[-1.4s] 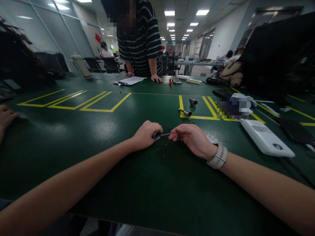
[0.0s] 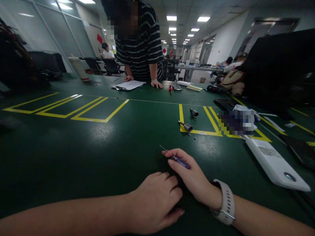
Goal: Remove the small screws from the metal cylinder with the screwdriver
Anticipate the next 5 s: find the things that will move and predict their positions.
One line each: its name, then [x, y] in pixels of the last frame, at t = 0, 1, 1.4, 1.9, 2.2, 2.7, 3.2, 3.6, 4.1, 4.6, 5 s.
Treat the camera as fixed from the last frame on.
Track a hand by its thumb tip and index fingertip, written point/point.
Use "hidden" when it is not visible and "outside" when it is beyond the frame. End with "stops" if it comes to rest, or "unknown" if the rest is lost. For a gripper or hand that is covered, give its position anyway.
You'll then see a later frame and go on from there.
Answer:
metal cylinder with shaft: hidden hidden [150, 142] [151, 142] [146, 128] [147, 135] [156, 143] [159, 147] [160, 149] [158, 151] [151, 137]
purple-handled screwdriver: [176, 158] [176, 159] [146, 205] [166, 188] [153, 162] [190, 150] [186, 162] [183, 164] [178, 177] [178, 176] [183, 151]
small ring-shaped screw: hidden hidden hidden hidden hidden [167, 156] [166, 154] [163, 143] hidden hidden hidden
left hand: [181, 215]/[177, 201] [180, 223]/[175, 200] [152, 126]/[156, 139] [157, 135]/[157, 133] [151, 123]/[151, 121] [156, 140]/[154, 130] [159, 145]/[160, 137] [162, 151]/[164, 141] [162, 151]/[165, 145] [162, 151]/[164, 147] [157, 141]/[152, 132]
right hand: [169, 161]/[166, 157] [169, 161]/[162, 158] outside/[140, 218] [169, 212]/[162, 199] [153, 171]/[146, 164] [185, 146]/[181, 154] [177, 161]/[175, 165] [179, 167]/[173, 161] [172, 175]/[166, 174] [173, 175]/[166, 174] [179, 150]/[174, 152]

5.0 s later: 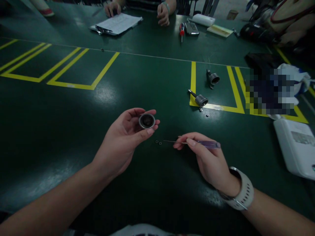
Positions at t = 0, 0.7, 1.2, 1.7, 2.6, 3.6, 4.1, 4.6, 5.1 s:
metal cylinder with shaft: [147, 121] [157, 122] [163, 132] [160, 137] [152, 119] [161, 136] [158, 137] [158, 138] [155, 133]
purple-handled screwdriver: [194, 144] [189, 166] [195, 168] [189, 175] [183, 152] [187, 170] [185, 171] [183, 172] [198, 146]
small ring-shaped screw: [160, 143] [167, 144] [166, 135] hidden hidden hidden hidden hidden hidden
left hand: [157, 129]/[149, 114] [159, 130]/[157, 114] [164, 141]/[165, 122] [164, 140]/[163, 130] [155, 123]/[154, 111] [164, 140]/[167, 130] [162, 136]/[166, 133] [162, 136]/[166, 132] [160, 139]/[158, 128]
right hand: [188, 141]/[180, 143] [182, 163]/[175, 165] [188, 168]/[178, 162] [180, 170]/[170, 165] [175, 152]/[168, 153] [178, 166]/[169, 160] [177, 168]/[167, 162] [176, 167]/[166, 160] [194, 142]/[189, 142]

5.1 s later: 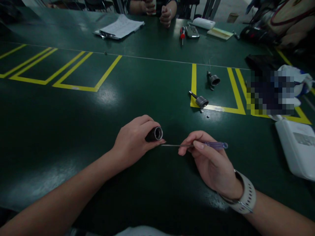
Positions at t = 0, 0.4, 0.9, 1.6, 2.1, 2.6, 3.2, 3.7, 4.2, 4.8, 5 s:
metal cylinder with shaft: [156, 134] [157, 139] [160, 149] [161, 138] [164, 136] [166, 139] [167, 140] [166, 139] [165, 139] [164, 137] [164, 136]
purple-handled screwdriver: [198, 146] [193, 155] [194, 151] [200, 156] [201, 143] [199, 158] [200, 157] [198, 142] [198, 144] [200, 144] [200, 147]
left hand: [161, 140]/[159, 129] [163, 143]/[160, 138] [168, 147]/[164, 149] [163, 135]/[164, 137] [168, 134]/[169, 138] [167, 136]/[169, 140] [168, 136]/[169, 141] [169, 137]/[170, 141] [166, 136]/[168, 139] [165, 134]/[166, 137] [165, 133]/[166, 136]
right hand: [195, 142]/[189, 142] [184, 157]/[178, 151] [186, 151]/[178, 155] [192, 152]/[182, 154] [193, 141]/[184, 146] [192, 155]/[181, 157] [191, 152]/[180, 155] [194, 138]/[187, 143] [196, 139]/[191, 146] [193, 142]/[185, 147] [194, 143]/[187, 150]

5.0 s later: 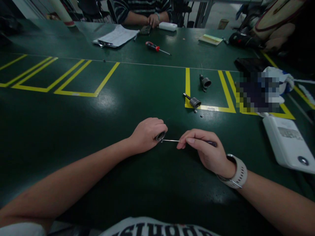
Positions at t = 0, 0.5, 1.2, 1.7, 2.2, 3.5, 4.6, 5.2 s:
purple-handled screwdriver: [191, 142] [186, 145] [189, 149] [190, 139] [187, 136] [187, 138] [188, 148] [188, 136]
right hand: [186, 139]/[180, 146] [180, 144]/[171, 145] [181, 148]/[172, 151] [185, 136]/[177, 141] [185, 132]/[178, 136] [188, 132]/[184, 139] [180, 149]/[171, 149] [185, 132]/[179, 139]

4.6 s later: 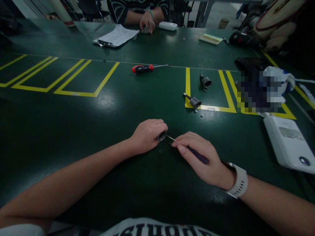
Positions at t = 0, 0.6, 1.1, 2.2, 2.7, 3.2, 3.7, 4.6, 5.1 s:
metal cylinder with shaft: [162, 136] [161, 136] [163, 139] [161, 136] [162, 139] [163, 139] [160, 134] [143, 111] [130, 122]
purple-handled screwdriver: [188, 149] [188, 137] [190, 140] [189, 139] [190, 139] [190, 139] [196, 139] [151, 172] [196, 179]
left hand: [161, 133]/[163, 136] [161, 133]/[162, 137] [164, 134]/[163, 138] [160, 133]/[162, 136] [162, 133]/[163, 137] [163, 134]/[163, 138] [161, 130]/[162, 133] [154, 112]/[147, 105] [143, 126]/[140, 112]
right hand: [180, 149]/[171, 149] [185, 133]/[179, 139] [183, 137]/[176, 143] [187, 135]/[182, 141] [184, 137]/[177, 142] [184, 137]/[178, 143] [191, 135]/[187, 142] [152, 178]/[142, 170] [192, 186]/[179, 178]

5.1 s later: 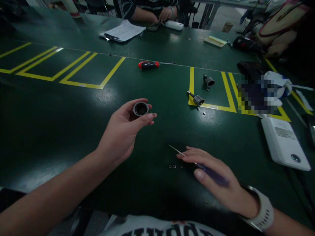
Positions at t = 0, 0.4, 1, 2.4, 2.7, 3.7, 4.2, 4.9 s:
metal cylinder with shaft: [140, 110] [165, 126] [170, 135] [175, 142] [170, 136] [174, 135] [179, 142] [177, 142]
purple-handled screwdriver: [199, 165] [215, 160] [217, 187] [200, 182] [219, 160] [219, 185] [206, 179] [205, 182]
small ring-shaped screw: [182, 167] [182, 167] [182, 153] hidden hidden hidden hidden hidden
small ring-shaped screw: [175, 167] [175, 167] [175, 167] [175, 167] [175, 167] [182, 150] hidden hidden
left hand: [153, 114]/[149, 102] [168, 130]/[172, 116] [173, 140]/[175, 126] [178, 144]/[184, 138] [175, 139]/[173, 129] [177, 139]/[177, 128] [181, 147]/[183, 136] [180, 146]/[186, 137]
right hand: [195, 171]/[183, 164] [206, 153]/[203, 168] [204, 181]/[195, 182] [192, 172]/[187, 174] [206, 158]/[201, 164] [207, 177]/[199, 179] [194, 171]/[188, 172] [194, 174]/[188, 174]

